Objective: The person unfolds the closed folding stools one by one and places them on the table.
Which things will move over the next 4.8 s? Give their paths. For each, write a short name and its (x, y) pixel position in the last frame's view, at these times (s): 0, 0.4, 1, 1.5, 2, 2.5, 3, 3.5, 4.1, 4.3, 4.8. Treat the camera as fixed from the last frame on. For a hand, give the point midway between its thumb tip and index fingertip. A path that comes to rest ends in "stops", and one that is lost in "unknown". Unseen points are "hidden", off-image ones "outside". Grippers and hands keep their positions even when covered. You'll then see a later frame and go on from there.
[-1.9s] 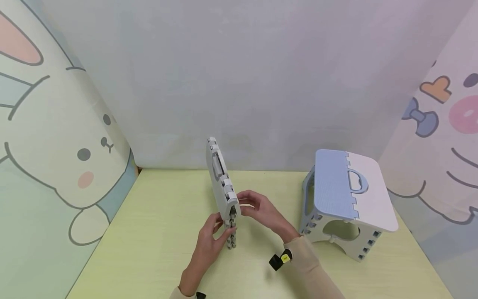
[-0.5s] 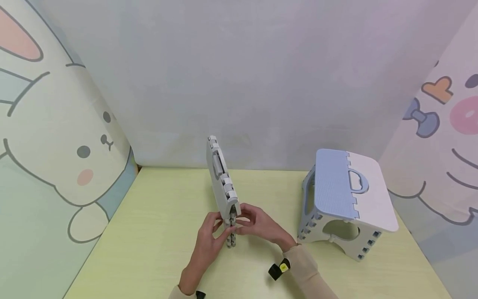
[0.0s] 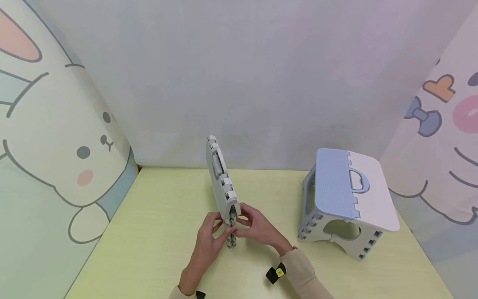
left hand: (231, 224) (230, 225) (228, 226) (224, 226) (222, 226) (221, 225) (219, 226) (217, 225) (214, 225) stops
right hand: (229, 222) (229, 223) (229, 224) (232, 223) (234, 220) (235, 218) (237, 217) (238, 215) (240, 214) stops

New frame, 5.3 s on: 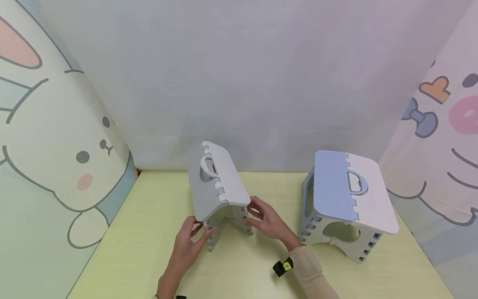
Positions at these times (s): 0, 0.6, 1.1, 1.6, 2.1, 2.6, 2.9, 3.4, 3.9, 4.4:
left hand: (208, 228) (207, 228) (205, 228) (205, 227) (205, 227) (201, 228) (197, 225) (190, 220) (184, 213) (188, 208)
right hand: (241, 214) (242, 213) (243, 214) (244, 213) (244, 213) (246, 212) (249, 207) (252, 201) (253, 193) (251, 188)

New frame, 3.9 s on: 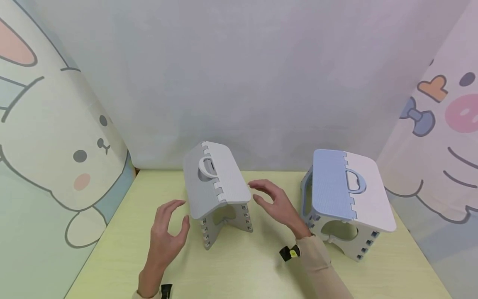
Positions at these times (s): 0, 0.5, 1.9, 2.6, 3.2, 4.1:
left hand: (182, 212) (187, 207) (206, 210) stops
right hand: (251, 192) (249, 187) (236, 202) stops

